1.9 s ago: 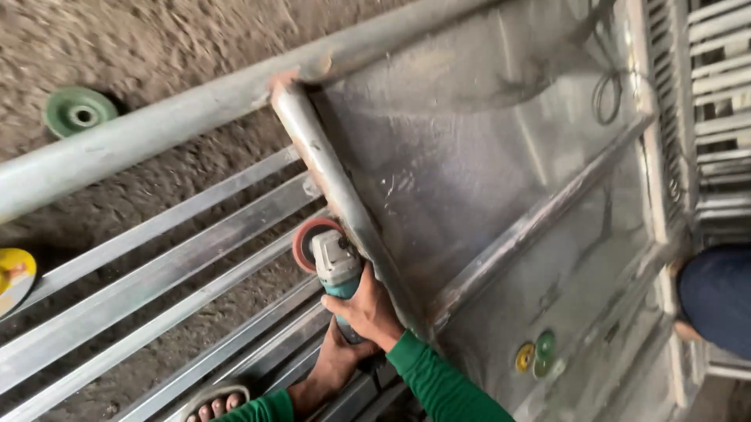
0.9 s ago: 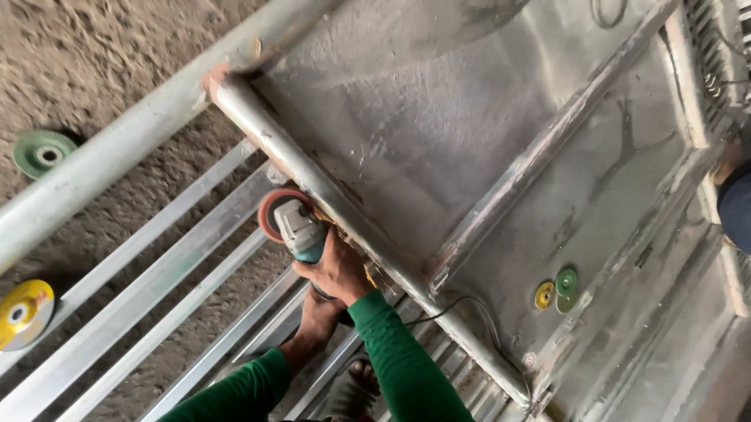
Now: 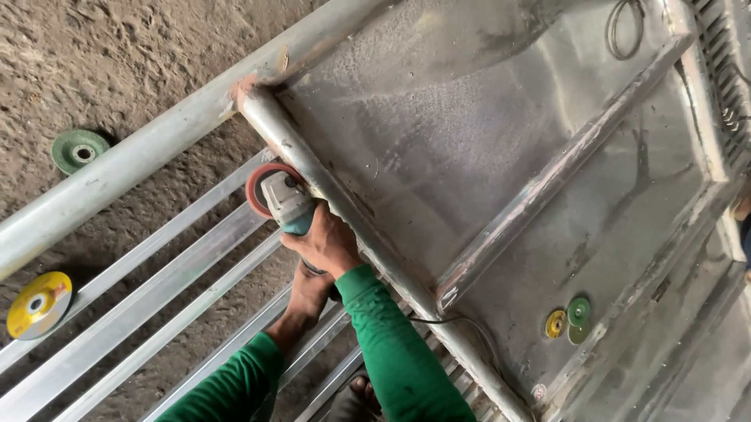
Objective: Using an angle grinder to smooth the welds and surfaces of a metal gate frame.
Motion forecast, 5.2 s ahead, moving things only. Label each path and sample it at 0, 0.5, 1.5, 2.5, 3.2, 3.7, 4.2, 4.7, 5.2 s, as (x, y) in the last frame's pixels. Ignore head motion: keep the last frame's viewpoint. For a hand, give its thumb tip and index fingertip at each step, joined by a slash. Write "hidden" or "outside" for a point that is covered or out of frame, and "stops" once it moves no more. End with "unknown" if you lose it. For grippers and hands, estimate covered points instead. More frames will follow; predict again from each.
teal angle grinder with red disc: (292, 212) (292, 212) (286, 221) (287, 212) (294, 219) (274, 196) (266, 183) (260, 183) (265, 196)
left hand: (362, 278)/(351, 263) (350, 286)/(336, 259) (331, 292)/(322, 266) (335, 277)/(325, 258) (335, 287)/(325, 266) (343, 263)/(321, 244) (331, 249)/(315, 232) (326, 248)/(310, 233) (335, 258)/(314, 235)
right hand: (282, 237)/(312, 211) (274, 238)/(310, 214) (272, 250)/(304, 218) (275, 240)/(308, 212) (280, 245)/(308, 219) (261, 223)/(295, 197) (249, 211)/(287, 183) (244, 208)/(282, 184) (245, 221)/(284, 195)

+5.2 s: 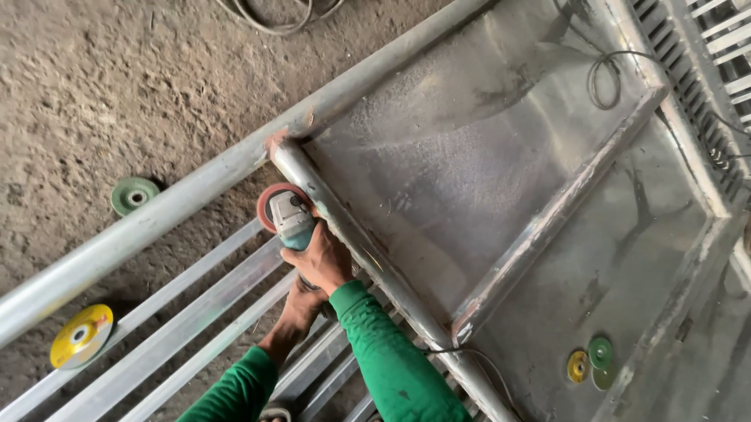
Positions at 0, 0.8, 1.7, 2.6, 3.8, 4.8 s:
teal angle grinder with red disc: (296, 229) (298, 221) (295, 228) (398, 186) (319, 152) (317, 135)
left hand: (356, 286)/(336, 266) (351, 281)/(335, 273) (348, 290)/(329, 268) (403, 272)/(366, 233) (346, 209)/(323, 205) (345, 190)/(328, 170)
right hand: (278, 249)/(312, 228) (285, 243)/(314, 222) (285, 251)/(312, 230) (387, 193)/(399, 187) (305, 157)/(320, 148) (301, 143)/(331, 137)

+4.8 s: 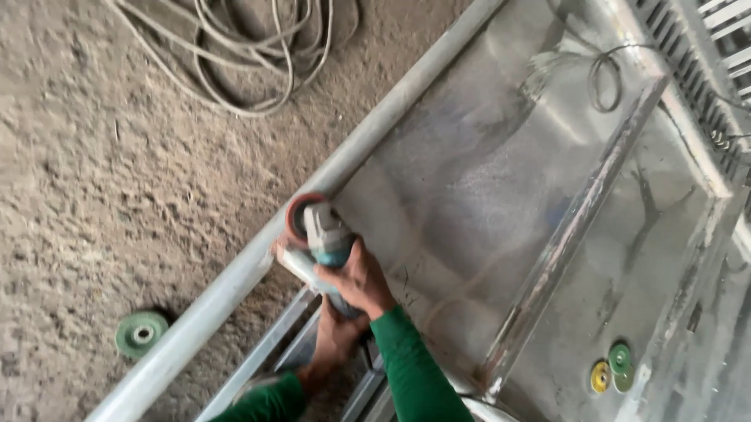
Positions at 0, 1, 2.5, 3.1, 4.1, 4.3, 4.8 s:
teal angle grinder with red disc: (330, 246) (350, 258) (317, 277) (306, 283) (313, 277) (325, 285) (326, 272)
left hand: (372, 313)/(346, 276) (385, 326)/(359, 316) (363, 344)/(342, 316) (361, 346)/(338, 326) (372, 342)/(349, 321) (387, 350)/(365, 329) (397, 323)/(371, 303)
right hand: (316, 267)/(343, 238) (340, 275)/(340, 257) (296, 305)/(329, 275) (285, 311)/(322, 268) (294, 303)/(322, 268) (305, 310)/(320, 274) (303, 292)/(308, 248)

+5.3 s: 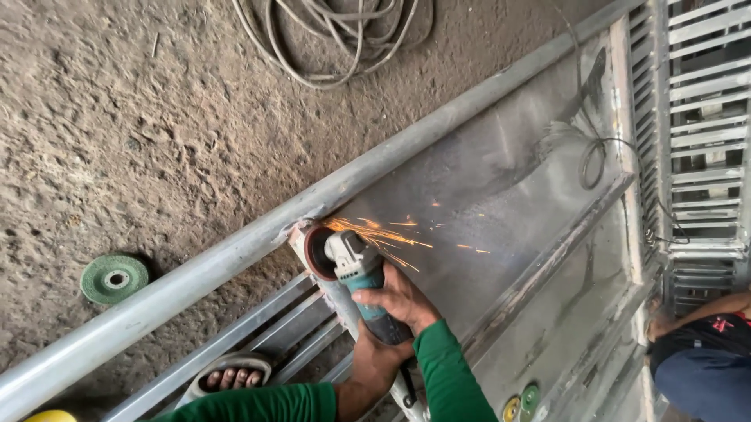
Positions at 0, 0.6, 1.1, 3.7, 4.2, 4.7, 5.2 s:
teal angle grinder with red disc: (359, 272) (331, 282) (330, 284) (317, 285) (337, 267) (349, 265) (368, 299)
left hand: (418, 342)/(384, 315) (382, 362)/(370, 341) (331, 366)/(324, 345) unknown
right hand: (354, 295)/(347, 252) (321, 310)/(349, 258) (325, 317)/(349, 265) (322, 314)/(338, 258) (327, 300)/(354, 254) (338, 295)/(355, 248) (353, 325)/(383, 287)

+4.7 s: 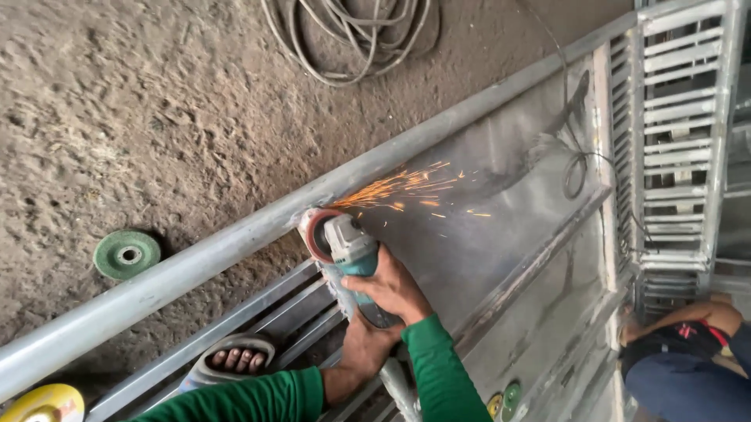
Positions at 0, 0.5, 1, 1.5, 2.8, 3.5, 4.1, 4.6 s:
teal angle grinder with red disc: (353, 254) (368, 290) (376, 294) (416, 324) (449, 418) (462, 406) (456, 399) (452, 395)
left hand: (409, 324)/(382, 294) (402, 366)/(393, 339) (404, 373)/(388, 341) outside/(403, 409) outside outside outside outside
right hand: (343, 281)/(359, 238) (355, 312)/(383, 278) (373, 320)/(391, 287) (410, 359)/(424, 326) outside outside/(477, 400) (455, 421)/(473, 396) (450, 414)/(466, 392)

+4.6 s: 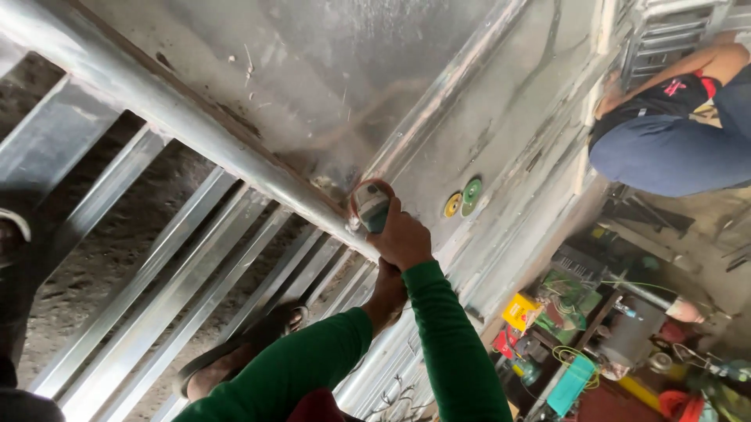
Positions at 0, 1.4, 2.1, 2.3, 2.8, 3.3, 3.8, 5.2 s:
teal angle grinder with red disc: (374, 211) (363, 214) (363, 205) (367, 202) (362, 204) (391, 180) (389, 214) (363, 220)
left hand: (434, 272)/(411, 236) (424, 272)/(409, 246) (425, 253)/(413, 233) (428, 254)/(417, 236) (420, 255)/(414, 241) (429, 229)/(425, 222) (429, 266)/(413, 254) (410, 283)/(390, 260)
right hand: (369, 234)/(392, 205) (359, 240)/(379, 208) (360, 224)/(382, 186) (368, 226)/(386, 178) (360, 226)/(377, 187) (385, 201)/(409, 171) (381, 240)/(408, 207) (354, 245)/(382, 211)

